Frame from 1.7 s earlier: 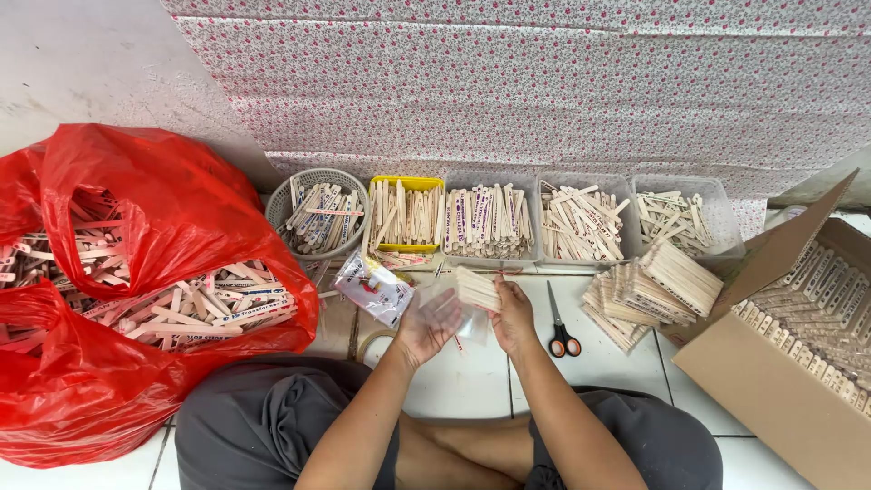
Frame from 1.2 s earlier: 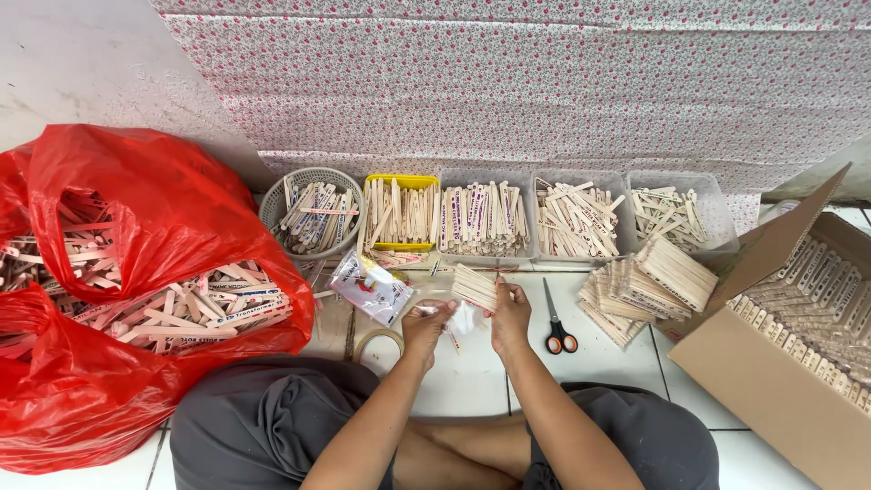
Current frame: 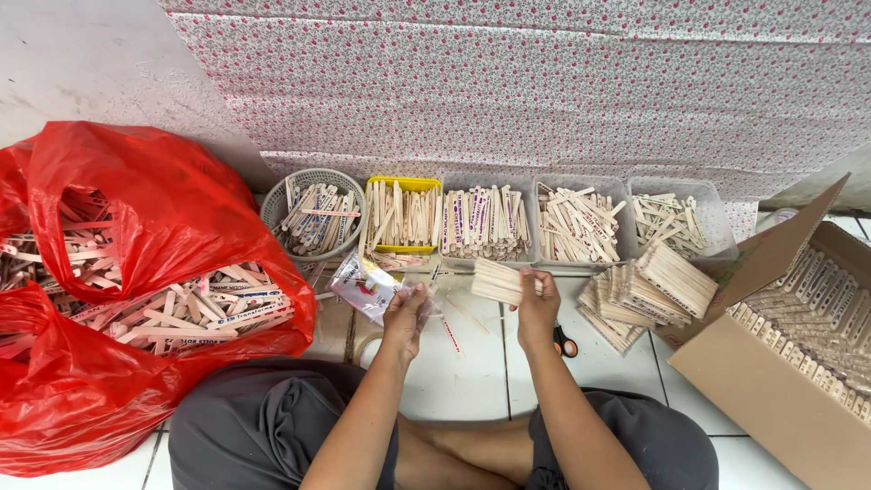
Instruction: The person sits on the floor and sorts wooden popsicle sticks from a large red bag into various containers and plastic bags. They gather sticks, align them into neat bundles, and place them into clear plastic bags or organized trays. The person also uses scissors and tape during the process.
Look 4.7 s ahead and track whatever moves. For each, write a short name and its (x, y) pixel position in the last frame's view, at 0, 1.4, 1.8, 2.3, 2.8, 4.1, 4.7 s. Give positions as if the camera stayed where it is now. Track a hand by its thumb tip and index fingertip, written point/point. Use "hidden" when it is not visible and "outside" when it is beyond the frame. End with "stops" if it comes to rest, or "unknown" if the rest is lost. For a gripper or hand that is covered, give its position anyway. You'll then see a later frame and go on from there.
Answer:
aligned bundle of popsicle sticks: (501, 283) (488, 288) (472, 297) (459, 300) (449, 292) (384, 288) (381, 290)
small clear plastic bag: (421, 299) (432, 304) (430, 296) (443, 293) (445, 290) (387, 289) (383, 291)
left hand: (424, 285)/(415, 292) (427, 283)/(437, 295) (418, 285)/(432, 283) (469, 293)/(465, 288) (444, 280)/(445, 278) (395, 268)/(394, 273) (391, 271)/(384, 274)
right hand: (527, 269)/(524, 274) (510, 277)/(511, 281) (499, 290)/(497, 296) (491, 289)/(486, 292) (475, 294)/(476, 291) (446, 332)/(450, 323) (466, 316)/(471, 304)

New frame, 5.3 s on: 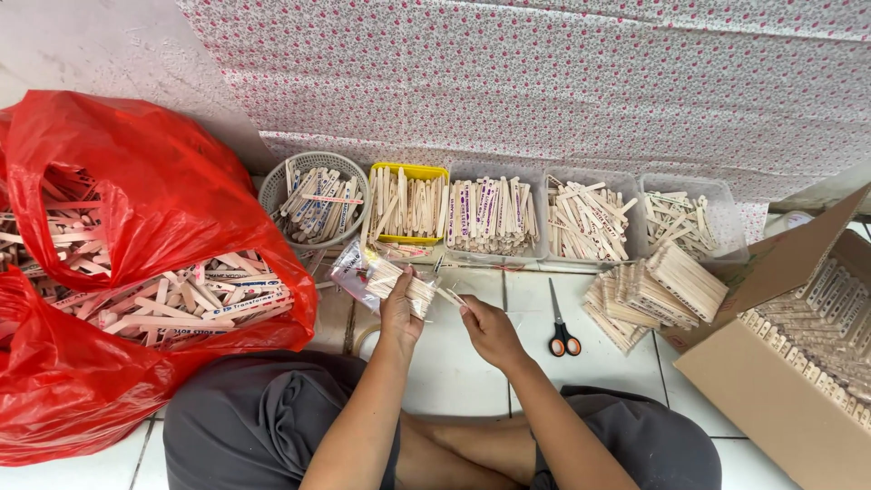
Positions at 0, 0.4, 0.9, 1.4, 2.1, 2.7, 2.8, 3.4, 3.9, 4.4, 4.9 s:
aligned bundle of popsicle sticks: (399, 284) (416, 288) (407, 285) (433, 289) (424, 287) (441, 299) (437, 299) (428, 296) (421, 296) (369, 277) (342, 287)
small clear plastic bag: (401, 286) (417, 290) (412, 286) (435, 289) (425, 289) (442, 301) (439, 301) (436, 299) (424, 298) (371, 277) (334, 293)
left hand: (411, 268)/(404, 267) (440, 280)/(425, 276) (432, 278)/(413, 268) (463, 295)/(440, 273) (453, 284)/(433, 272) (464, 298)/(450, 286) (460, 295)/(450, 288) (452, 286)/(433, 281) (443, 284)/(432, 282) (348, 292)/(346, 287) (178, 291)/(147, 283)
right hand: (465, 310)/(457, 305) (459, 305)/(448, 297) (474, 315)/(462, 297) (478, 329)/(466, 296) (477, 313)/(460, 298) (459, 329)/(465, 297) (459, 322)/(461, 304) (492, 302)/(484, 289) (451, 299)/(450, 295) (404, 272)/(406, 266) (223, 294)/(188, 278)

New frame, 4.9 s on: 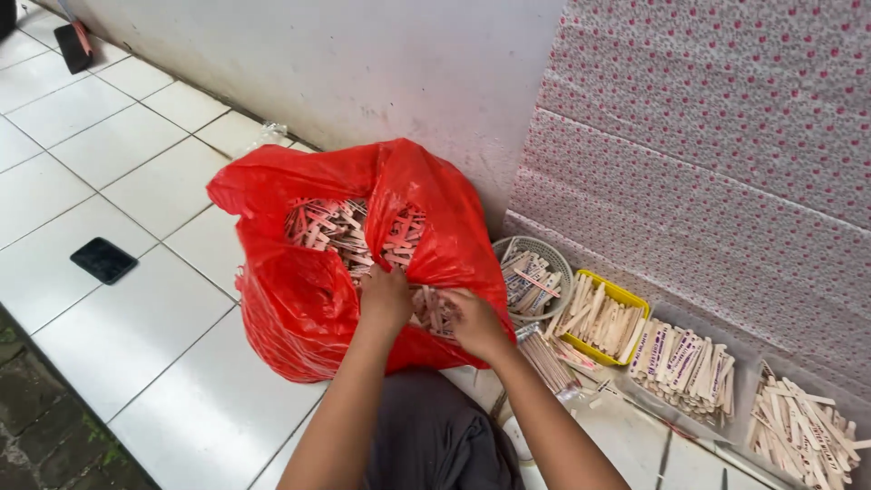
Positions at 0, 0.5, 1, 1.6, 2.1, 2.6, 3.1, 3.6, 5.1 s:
large red plastic bag of sticks: (361, 259) (384, 261) (388, 261) (386, 264) (379, 263) (374, 267) (360, 263) (358, 266) (358, 272)
large heap of loose popsicle sticks: hidden (410, 285) (425, 287) (414, 290) (407, 301) (401, 311) (392, 301) (390, 282) (417, 243)
left hand: (412, 295)/(397, 280) (394, 330)/(377, 267) (421, 324)/(397, 274) (411, 307)/(393, 252) (378, 348)/(393, 274) (373, 362)/(378, 299) (399, 218)/(419, 187) (385, 291)/(383, 214) (378, 269)/(410, 210)
right hand: (454, 316)/(438, 293) (443, 262)/(475, 250) (422, 269)/(458, 262) (418, 275)/(455, 262) (414, 313)/(447, 272) (435, 352)/(445, 272) (416, 348)/(423, 261) (406, 354)/(407, 258) (430, 290)/(452, 203)

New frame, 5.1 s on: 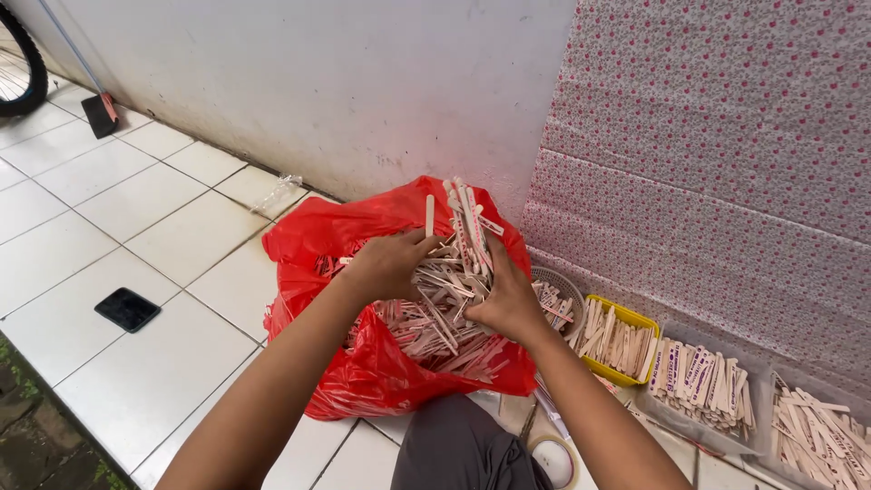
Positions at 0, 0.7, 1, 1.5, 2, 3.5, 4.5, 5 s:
large heap of loose popsicle sticks: (449, 272) (420, 301) (395, 314) (409, 318) (435, 309) outside outside outside
left hand: (411, 299)/(439, 243) (359, 296)/(417, 268) (342, 338)/(404, 285) (454, 238)/(426, 252) (424, 179)/(445, 203) outside/(359, 462) (366, 463)/(364, 462) (434, 339)/(416, 295)
right hand: (464, 315)/(479, 235) (404, 353)/(471, 287) (379, 369)/(437, 301) (400, 367)/(448, 306) (427, 352)/(482, 286) outside/(752, 472) (712, 484)/(708, 450) (707, 488)/(703, 457)

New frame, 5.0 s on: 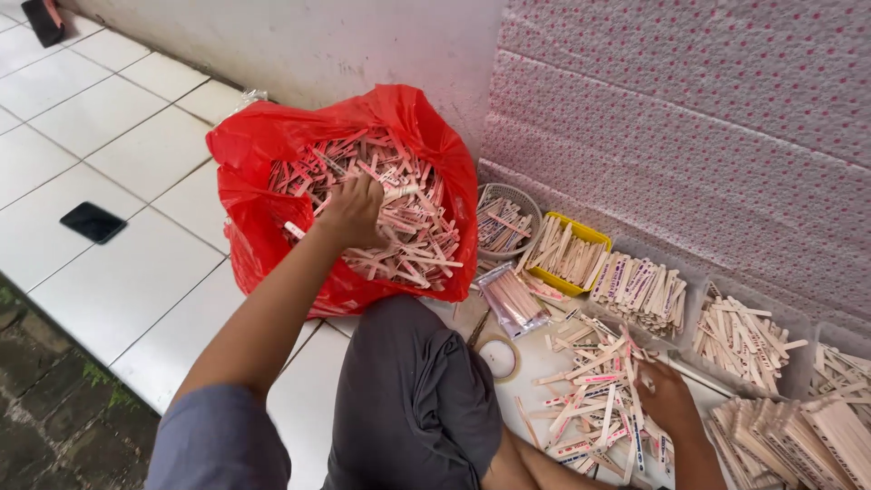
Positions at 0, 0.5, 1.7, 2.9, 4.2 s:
handful of loose popsicle sticks: (374, 211) (385, 225) (366, 160) (583, 180) (653, 388)
left hand: (390, 245)/(371, 202) (385, 263)/(393, 211) (361, 178)/(364, 149) (572, 161)/(574, 172) (671, 396)/(684, 384)
right hand: (636, 381)/(636, 356) (638, 388)/(633, 366) (651, 391)/(645, 370) (591, 370)/(590, 345) (670, 381)/(685, 352)

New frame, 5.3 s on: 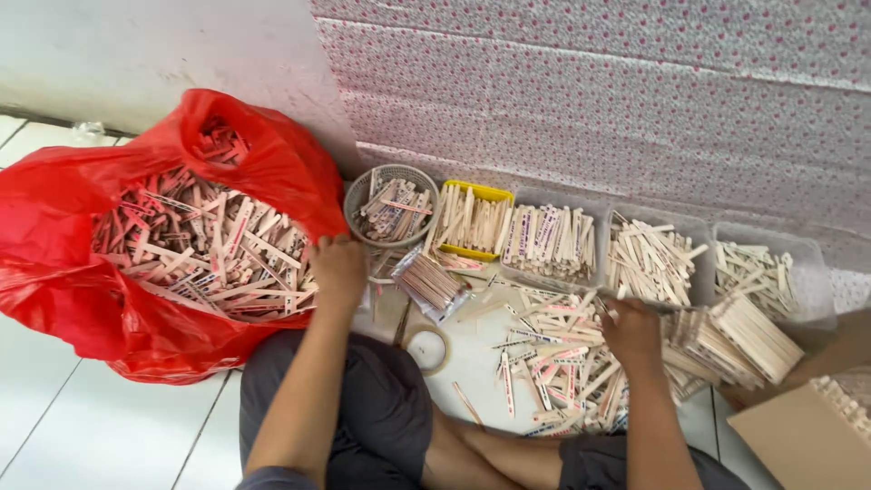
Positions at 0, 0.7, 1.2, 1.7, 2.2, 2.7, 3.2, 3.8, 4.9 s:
large red plastic bag of sticks: (177, 241) (215, 246) (249, 247) stops
large heap of loose popsicle sticks: (569, 361) (569, 361) (613, 361) (616, 360) (594, 364) (620, 362) stops
small bunch of popsicle sticks: hidden hidden (531, 306) (534, 308) (554, 315) (627, 297) (598, 303) (513, 303) (492, 326)
left hand: (361, 253)/(359, 255) (338, 272)/(335, 274) (508, 308)/(488, 298) (507, 334)/(505, 307) (539, 333)/(528, 312) (608, 308)/(600, 296) (601, 352)/(595, 320) (535, 328)/(522, 324) (513, 335)/(504, 331)
right hand: (597, 320)/(602, 303) (491, 370)/(483, 358) (537, 355)/(543, 320) (549, 353)/(557, 324) (571, 328)/(574, 311) (616, 305)/(623, 293) (577, 314)/(586, 295) (590, 293)/(576, 274) (486, 328)/(492, 298)

